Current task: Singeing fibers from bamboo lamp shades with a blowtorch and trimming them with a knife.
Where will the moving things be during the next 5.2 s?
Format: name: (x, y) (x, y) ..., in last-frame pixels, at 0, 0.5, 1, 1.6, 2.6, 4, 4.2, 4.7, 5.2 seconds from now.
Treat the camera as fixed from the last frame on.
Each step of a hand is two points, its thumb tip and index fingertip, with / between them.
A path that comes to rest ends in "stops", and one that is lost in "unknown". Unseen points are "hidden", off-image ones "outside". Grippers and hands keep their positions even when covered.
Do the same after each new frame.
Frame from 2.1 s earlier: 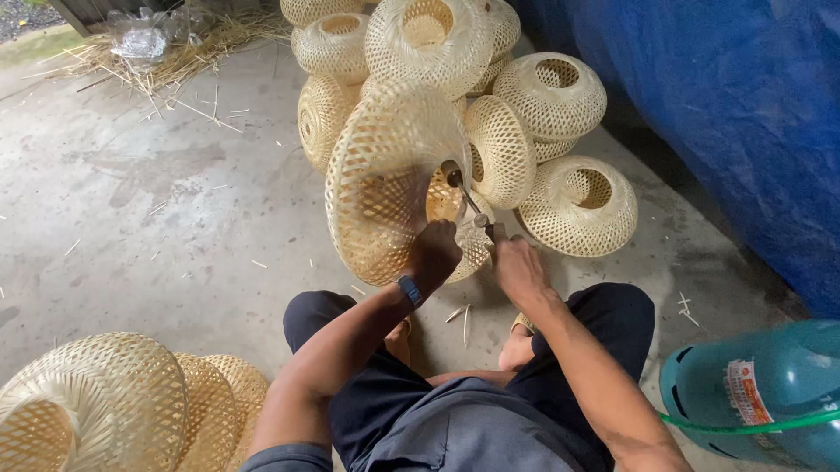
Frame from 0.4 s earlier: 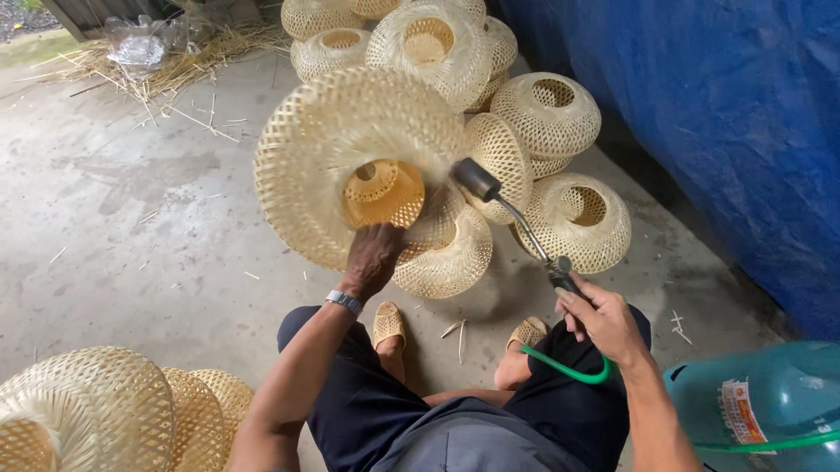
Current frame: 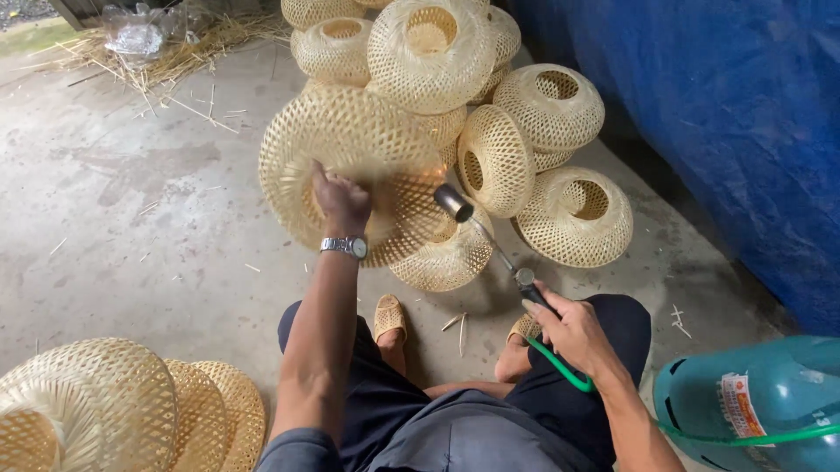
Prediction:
woven bamboo lamp shade: (352, 176) (360, 173) (350, 188) (339, 187) (369, 205) (352, 217) (358, 210) (358, 209) (352, 186)
gas blowtorch with green hose: (499, 253) (504, 252) (490, 275) (491, 269) (505, 262) (497, 266) (510, 255) (506, 254) (501, 254)
left hand: (317, 164)/(338, 156) (303, 173)/(328, 169) (307, 181)/(318, 163) (306, 184)/(315, 163) (330, 185)/(345, 185) (329, 182)/(346, 182) (330, 180)/(346, 197) (334, 184)/(349, 194) (332, 179)/(340, 189)
right hand: (531, 309)/(534, 282) (535, 308)/(533, 286) (530, 324)/(526, 303) (526, 318)/(522, 298) (536, 309)/(528, 294) (536, 315)/(528, 299) (537, 302)/(534, 310) (539, 303)/(527, 301) (540, 305)/(534, 286)

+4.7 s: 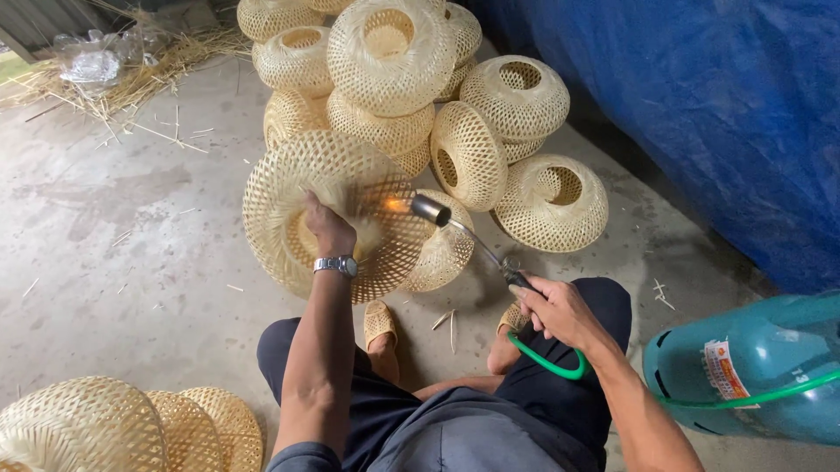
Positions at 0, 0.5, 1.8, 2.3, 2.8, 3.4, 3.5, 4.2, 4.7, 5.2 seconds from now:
woven bamboo lamp shade: (335, 215) (325, 192) (318, 200) (315, 217) (303, 194) (320, 184) (321, 183) (345, 203) (367, 210) (370, 210)
gas blowtorch with green hose: (483, 246) (477, 247) (479, 212) (481, 204) (489, 196) (498, 178) (496, 183) (501, 161) (476, 149) (404, 175)
left hand: (308, 191)/(324, 201) (303, 187)/(313, 196) (342, 202)/(333, 205) (340, 203)/(328, 214) (363, 223)/(353, 205) (368, 241)/(365, 217) (362, 246)/(367, 219) (365, 265)/(373, 261) (374, 274)/(372, 277) (379, 270)/(378, 273)
right hand: (519, 292)/(508, 291) (520, 294)/(513, 276) (525, 253)/(515, 249) (526, 244)/(520, 242) (534, 235)/(527, 233) (547, 215)/(551, 224) (550, 217)/(543, 197) (558, 195)/(546, 181) (529, 180)/(520, 158) (464, 196)/(452, 184)

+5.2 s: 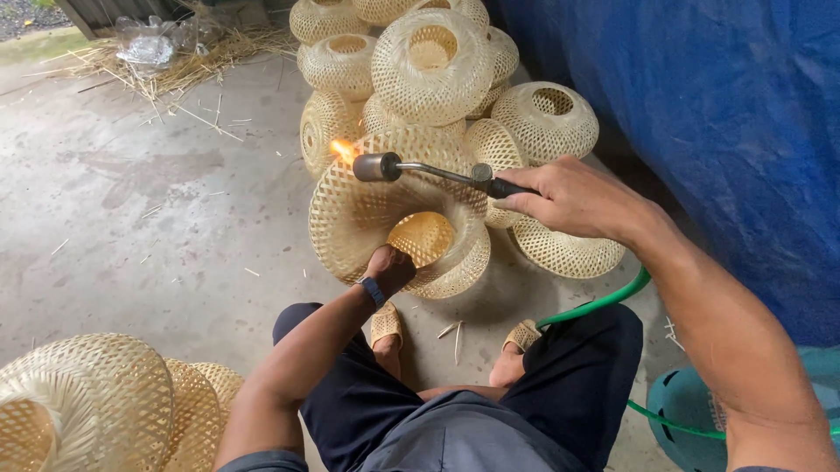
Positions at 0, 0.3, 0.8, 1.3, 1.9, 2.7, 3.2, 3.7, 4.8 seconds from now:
woven bamboo lamp shade: (398, 210) (387, 209) (377, 192) (378, 218) (374, 226) (354, 232) (347, 217) (335, 194) (354, 198)
gas blowtorch with green hose: (449, 174) (496, 163) (518, 192) (569, 186) (569, 173) (582, 167) (583, 175) (570, 201) (545, 171)
left hand: (398, 269)/(396, 272) (391, 270)/(389, 274) (387, 256)/(383, 261) (353, 217)/(360, 190) (296, 218)/(324, 215) (293, 222)/(322, 214) (289, 243)/(312, 226) (283, 219)/(301, 194) (298, 235)/(324, 214)
right hand: (505, 201)/(493, 189) (545, 192)/(535, 175) (574, 226)/(573, 200) (635, 224)/(627, 206) (630, 208)/(617, 195) (651, 191)/(634, 188) (647, 200)/(634, 194) (629, 221)/(612, 215) (598, 196)/(592, 206)

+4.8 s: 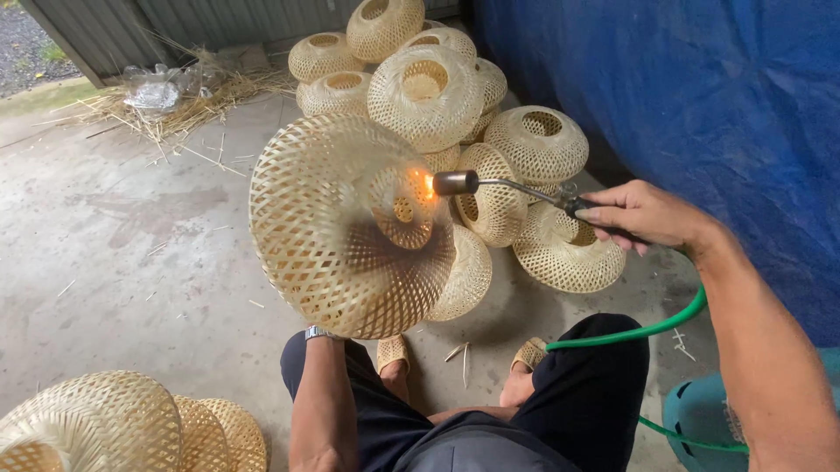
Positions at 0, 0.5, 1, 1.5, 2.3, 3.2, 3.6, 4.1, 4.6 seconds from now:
woven bamboo lamp shade: (352, 226) (379, 244) (377, 247) (375, 231) (344, 216) (341, 213) (357, 214) (352, 224) (329, 223)
gas blowtorch with green hose: (533, 193) (523, 150) (539, 166) (516, 188) (503, 228) (482, 195) (482, 165) (505, 168) (520, 191)
left hand: (298, 264)/(323, 242) (313, 251)/(338, 243) (322, 238)/(338, 227) (322, 230)/(335, 221) (288, 237)/(299, 218) (283, 250)/(300, 218) (296, 249)/(318, 226) (291, 255)/(316, 233) (276, 254)/(296, 226)
right hand: (585, 214)/(581, 223) (586, 169)/(568, 167) (605, 180)/(587, 179) (584, 205)/(561, 197) (570, 243)/(550, 227) (540, 219)/(525, 205) (545, 188)/(526, 179) (557, 194)/(542, 184) (568, 214)/(566, 221)

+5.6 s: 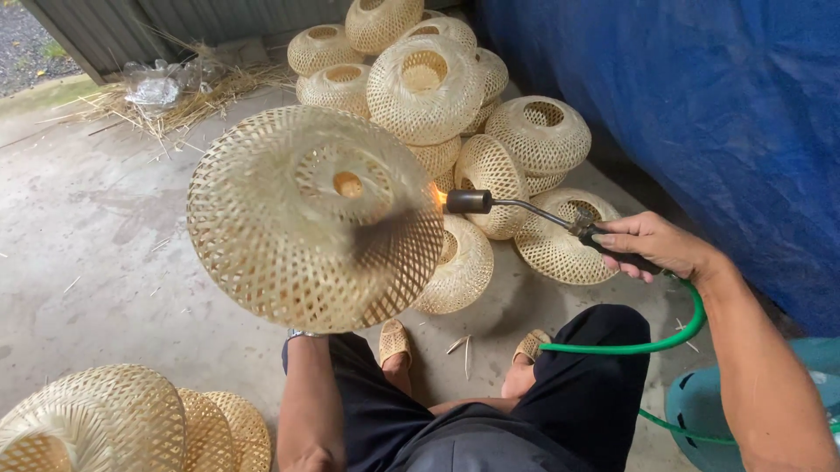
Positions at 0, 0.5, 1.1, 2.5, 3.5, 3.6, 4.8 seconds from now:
woven bamboo lamp shade: (315, 218) (378, 246) (367, 224) (316, 196) (350, 211) (342, 209) (387, 240)
gas blowtorch with green hose: (546, 215) (567, 167) (516, 213) (531, 231) (511, 241) (524, 251) (528, 167)
left hand: (276, 235)/(303, 212) (303, 234)/(331, 233) (316, 218)/(331, 213) (291, 239)/(318, 216) (293, 231)/(311, 211) (284, 232)/(303, 210) (329, 235)/(343, 227)
right hand: (597, 236)/(586, 238) (627, 193)/(610, 196) (584, 229)/(558, 219) (586, 245)/(573, 242) (582, 258)/(559, 247) (586, 265)/(564, 251) (592, 195)/(576, 184)

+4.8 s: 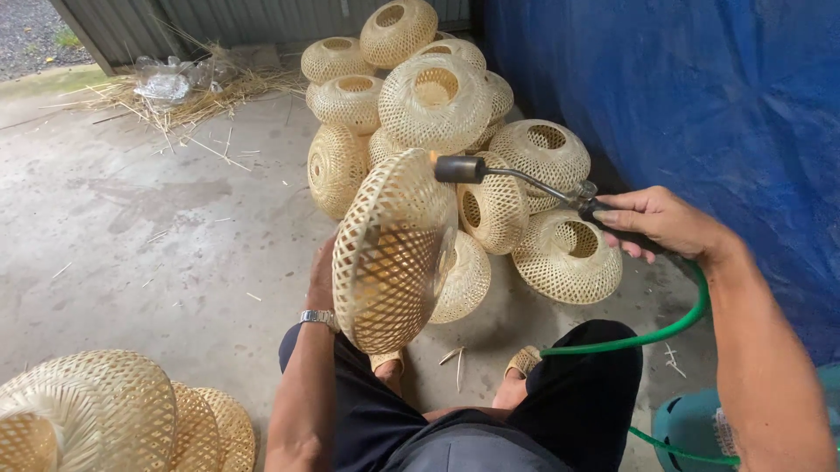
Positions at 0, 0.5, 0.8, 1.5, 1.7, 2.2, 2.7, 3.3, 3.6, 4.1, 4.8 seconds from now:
woven bamboo lamp shade: (395, 249) (343, 224) (279, 202) outside outside outside stops
gas blowtorch with green hose: (542, 186) (531, 251) (524, 211) (503, 201) (508, 201) (513, 204) (523, 218) (503, 207) (462, 208) (422, 212) (416, 218)
left hand: (336, 240)/(351, 233) (284, 241)/(304, 219) (260, 229)/(225, 218) (34, 372)/outside (37, 402)/outside outside (60, 329)/(96, 270) (136, 292)/(168, 243) (183, 268)/(215, 226) (248, 250)/(279, 220) (398, 273)/(405, 280)
right hand: (604, 217)/(588, 205) (584, 271)/(572, 261) (579, 244)/(570, 237) (546, 226)/(563, 241) (553, 230)/(567, 241) (562, 239)/(562, 234) (563, 261)/(562, 266) (526, 261)/(523, 264) (483, 250)/(478, 250) (442, 247)/(440, 242) (442, 256)/(443, 240)

